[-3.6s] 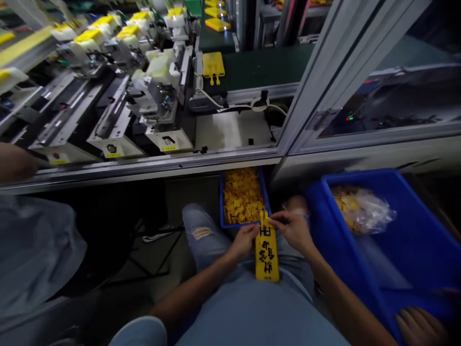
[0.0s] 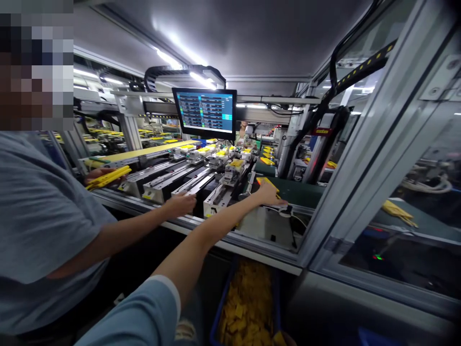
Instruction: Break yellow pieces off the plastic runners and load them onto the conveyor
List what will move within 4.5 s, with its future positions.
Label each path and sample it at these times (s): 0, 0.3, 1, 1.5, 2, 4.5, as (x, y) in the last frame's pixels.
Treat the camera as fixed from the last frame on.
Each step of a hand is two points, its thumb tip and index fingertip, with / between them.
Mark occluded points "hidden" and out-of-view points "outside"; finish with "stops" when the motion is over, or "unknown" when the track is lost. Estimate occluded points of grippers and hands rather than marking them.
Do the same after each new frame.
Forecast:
yellow plastic case with black characters: (269, 185) (287, 208) outside outside outside hidden
left hand: (283, 202)/(273, 194) (285, 214)/(292, 211) outside (276, 343)/outside outside (287, 206)/(289, 201)

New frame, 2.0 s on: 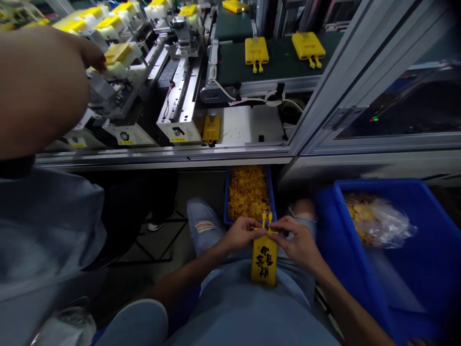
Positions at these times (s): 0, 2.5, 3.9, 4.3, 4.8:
yellow plastic case with black characters: hidden (266, 58) (263, 255) (259, 259) (256, 261)
left hand: (269, 234)/(265, 234) (269, 89)/(271, 79) (264, 227)/(264, 234) (259, 242)/(261, 240) (256, 240)/(258, 241)
right hand: (269, 235)/(269, 231) (275, 209)/(271, 208) (266, 231)/(263, 231) (256, 237)/(267, 242) (252, 236)/(262, 241)

